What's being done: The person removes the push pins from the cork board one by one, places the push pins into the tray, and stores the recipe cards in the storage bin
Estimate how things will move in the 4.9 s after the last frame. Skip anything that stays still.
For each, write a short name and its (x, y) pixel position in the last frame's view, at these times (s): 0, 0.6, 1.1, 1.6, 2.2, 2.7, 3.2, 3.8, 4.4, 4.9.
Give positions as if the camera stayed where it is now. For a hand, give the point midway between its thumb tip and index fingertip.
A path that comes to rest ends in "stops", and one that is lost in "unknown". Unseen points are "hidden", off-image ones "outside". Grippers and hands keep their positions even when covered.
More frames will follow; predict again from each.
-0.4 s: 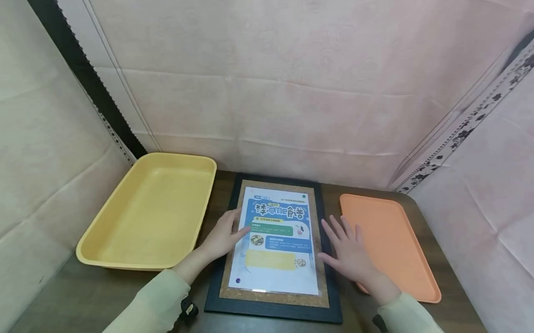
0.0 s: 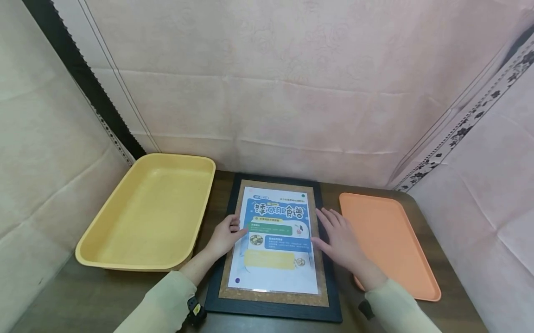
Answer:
left hand: (241, 222) (242, 228) (241, 236) (243, 242) unknown
right hand: (311, 224) (300, 199) (298, 190) (302, 191) (303, 194) (302, 195) (303, 196) (304, 194) (303, 195) (299, 190)

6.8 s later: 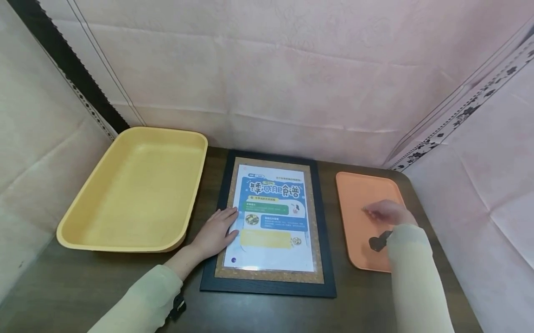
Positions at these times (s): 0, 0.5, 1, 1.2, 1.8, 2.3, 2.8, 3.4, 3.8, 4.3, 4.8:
right hand: (361, 212) (363, 207) (337, 176) (317, 166) (271, 167) (250, 169) (244, 168) stops

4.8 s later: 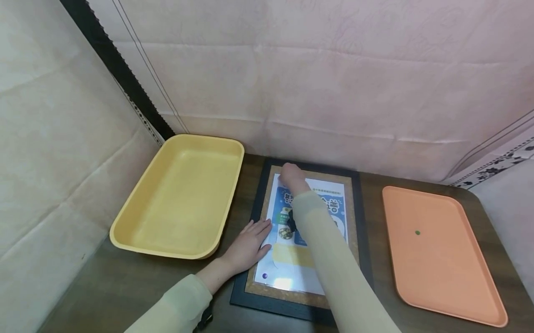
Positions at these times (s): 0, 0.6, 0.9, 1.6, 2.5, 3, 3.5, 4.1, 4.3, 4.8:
white push pin: hidden (283, 176) (291, 176) (326, 185) (394, 229) (410, 248) (411, 252) hidden hidden hidden
right hand: (278, 177) (282, 177) (291, 177) (322, 188) (394, 234) (410, 251) (410, 255) (417, 256) (423, 255) (394, 230)

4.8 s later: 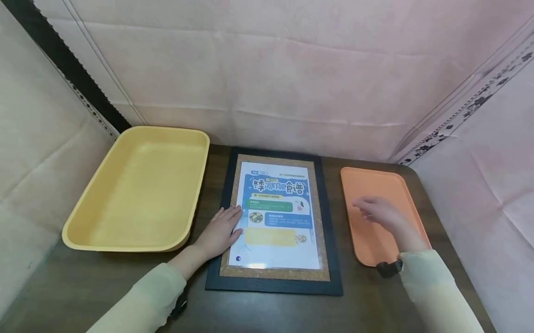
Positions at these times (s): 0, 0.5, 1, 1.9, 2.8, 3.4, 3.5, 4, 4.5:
right hand: (352, 206) (290, 216) (246, 247) (235, 258) (234, 258) (236, 258) (236, 259) (238, 257) (239, 253)

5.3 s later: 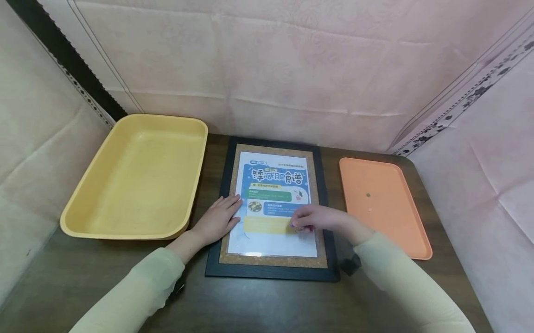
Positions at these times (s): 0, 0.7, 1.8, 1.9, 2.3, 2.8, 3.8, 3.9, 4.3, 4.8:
purple push pin: (293, 225) (358, 218) (375, 223) stops
laminated recipe card: (273, 203) (273, 203) (273, 203) (273, 203) (273, 203) (273, 203) (279, 202) (279, 202) (276, 199) (263, 187)
right hand: (291, 228) (357, 221) (375, 226) (375, 227) (377, 219) unknown

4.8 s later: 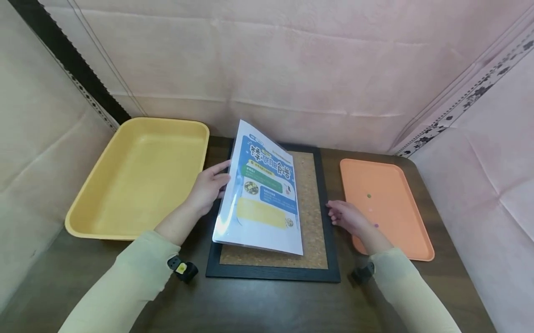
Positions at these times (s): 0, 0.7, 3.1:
laminated recipe card: (264, 188) (222, 157) hidden
left hand: (229, 166) (172, 141) unknown

